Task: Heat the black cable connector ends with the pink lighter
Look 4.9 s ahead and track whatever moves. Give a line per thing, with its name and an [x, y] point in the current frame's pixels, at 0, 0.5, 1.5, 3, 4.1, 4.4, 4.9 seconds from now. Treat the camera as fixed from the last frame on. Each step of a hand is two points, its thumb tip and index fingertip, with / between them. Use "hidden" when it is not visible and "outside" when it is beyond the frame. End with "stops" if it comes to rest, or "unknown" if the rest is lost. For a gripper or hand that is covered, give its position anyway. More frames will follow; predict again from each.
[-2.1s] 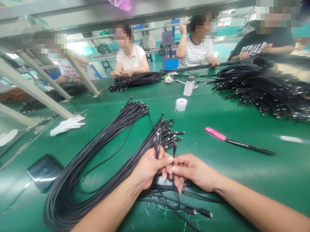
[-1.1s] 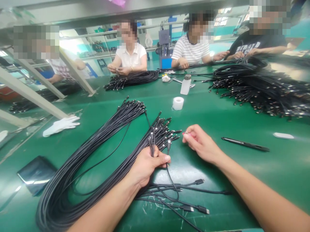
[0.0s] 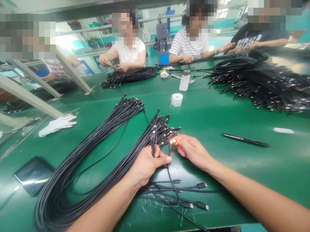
pink lighter: [180, 147] [183, 148] [185, 139] [181, 149] [176, 149] stops
right hand: [178, 139]/[173, 146] [179, 138]/[175, 150] [176, 144]/[174, 142] [178, 140]/[178, 147] [175, 141]/[179, 154] stops

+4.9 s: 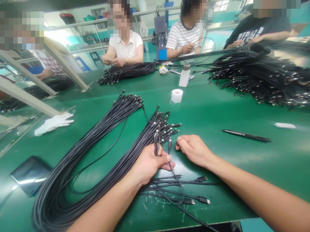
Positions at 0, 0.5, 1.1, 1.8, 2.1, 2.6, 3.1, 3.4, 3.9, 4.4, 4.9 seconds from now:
pink lighter: [178, 147] [177, 147] [181, 135] [185, 134] [188, 131] [182, 140] [188, 131] [183, 141] [189, 130] [185, 134] [184, 148]
black USB cable: [170, 144] [171, 146] [171, 144] [175, 149] [176, 149] [174, 147] [175, 147] [174, 147] [174, 146] [172, 144] [168, 142]
left hand: [175, 157]/[162, 156] [178, 159]/[162, 157] [178, 159]/[164, 159] [180, 163]/[163, 161] [180, 164]/[162, 160] [178, 162]/[163, 160] [179, 161]/[163, 161] [178, 161]/[163, 160] [178, 160]/[162, 159] [177, 159]/[161, 157] [176, 155]/[160, 155]
right hand: [179, 140]/[178, 151] [179, 139]/[177, 151] [176, 137]/[175, 141] [176, 136]/[179, 142] [179, 134]/[182, 138] [173, 151]/[172, 143] [179, 133]/[180, 137] [173, 149]/[171, 139] [179, 132]/[180, 135] [178, 135]/[176, 138] [179, 137]/[176, 148]

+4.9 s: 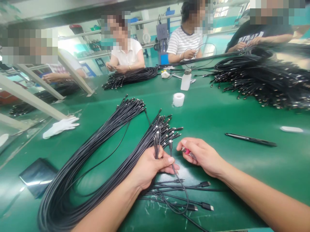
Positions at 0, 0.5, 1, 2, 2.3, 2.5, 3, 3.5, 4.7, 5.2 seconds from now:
pink lighter: [186, 151] [179, 156] [184, 144] [185, 143] [185, 147] [187, 147] [185, 147] [187, 147] [186, 147] [185, 141]
black USB cable: [170, 146] [173, 148] [174, 149] [174, 151] [176, 151] stops
left hand: [178, 159]/[162, 159] [180, 162]/[163, 162] [179, 164]/[165, 163] [180, 164]/[165, 162] [180, 166]/[163, 163] [179, 164]/[164, 163] [181, 166]/[165, 163] [180, 166]/[163, 163] [181, 166]/[163, 163] [182, 169]/[163, 163]
right hand: [181, 140]/[178, 151] [176, 147]/[179, 157] [176, 150]/[173, 142] [177, 151]/[174, 145] [175, 157]/[172, 146] [177, 159]/[172, 147] [176, 161]/[172, 149] [178, 159]/[172, 148] [177, 157]/[173, 150] [179, 149]/[174, 144]

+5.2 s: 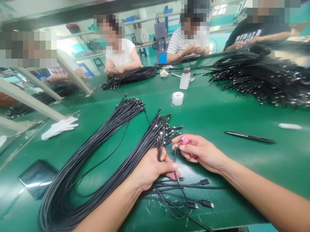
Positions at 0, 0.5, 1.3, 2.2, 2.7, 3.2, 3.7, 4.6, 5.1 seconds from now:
pink lighter: [185, 140] [195, 134] [199, 131] [199, 131] [205, 132] [213, 126] [200, 144] [198, 136] [193, 148]
small bunch of black cables: [160, 149] [172, 152] [174, 154] [173, 153] [172, 151] [172, 152] [173, 150] [171, 152] [171, 152]
black USB cable: [176, 151] [183, 146] [189, 145] [192, 145] [200, 149] [197, 160] [197, 160] [197, 160] hidden
left hand: [181, 168]/[163, 162] [182, 163]/[181, 164] [183, 169]/[177, 164] [182, 165]/[174, 164] [180, 161]/[174, 163] [180, 162]/[174, 163] [178, 158]/[177, 160] [182, 165]/[174, 162] [181, 163]/[174, 161]
right hand: [178, 147]/[174, 143] [185, 134]/[186, 141] [188, 134]/[184, 137] [188, 135]/[191, 139] [187, 137]/[192, 142] [197, 130]/[202, 136] [185, 150]/[201, 156] [185, 136]/[189, 145] [180, 155]/[179, 154]

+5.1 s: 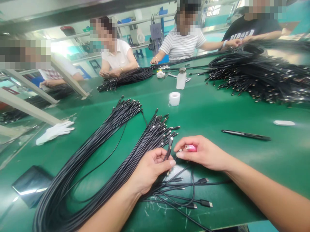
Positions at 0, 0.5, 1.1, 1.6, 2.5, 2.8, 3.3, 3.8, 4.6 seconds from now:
pink lighter: [190, 148] [188, 149] [187, 151] [190, 163] [187, 169] [186, 162] [179, 150] [180, 150] [181, 147]
small bunch of black cables: [168, 153] [168, 153] [165, 153] [159, 151] stops
left hand: [178, 164]/[172, 162] [179, 165]/[172, 160] [179, 166]/[168, 161] [176, 162]/[159, 162] [174, 160]/[159, 161] [173, 159]/[159, 161] [172, 157]/[158, 160] [172, 156]/[157, 160] [174, 158]/[159, 161]
right hand: [177, 156]/[176, 155] [176, 158]/[173, 155] [176, 160]/[174, 155] [188, 168]/[183, 173] [184, 181]/[186, 181] [181, 172]/[184, 173] [177, 142]/[179, 155] [179, 145]/[176, 150] [172, 149]/[172, 151]

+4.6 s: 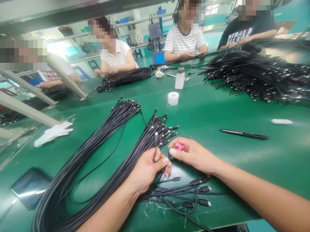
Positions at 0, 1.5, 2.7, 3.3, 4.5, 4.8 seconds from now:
pink lighter: [180, 147] [185, 145] [179, 154] [180, 179] [183, 178] [193, 141]
small bunch of black cables: [155, 151] [171, 171] [175, 202] stops
small bunch of black cables: hidden hidden hidden [149, 139] [169, 145] [162, 134]
left hand: [172, 158]/[157, 162] [175, 158]/[177, 167] [171, 162]/[171, 166] [150, 148]/[142, 136] [180, 150]/[178, 149] [174, 142]/[170, 147]
right hand: [170, 149]/[171, 151] [175, 155]/[172, 148] [171, 160]/[176, 165] [179, 199]/[185, 192] [181, 196]/[180, 194] [179, 146]/[181, 147]

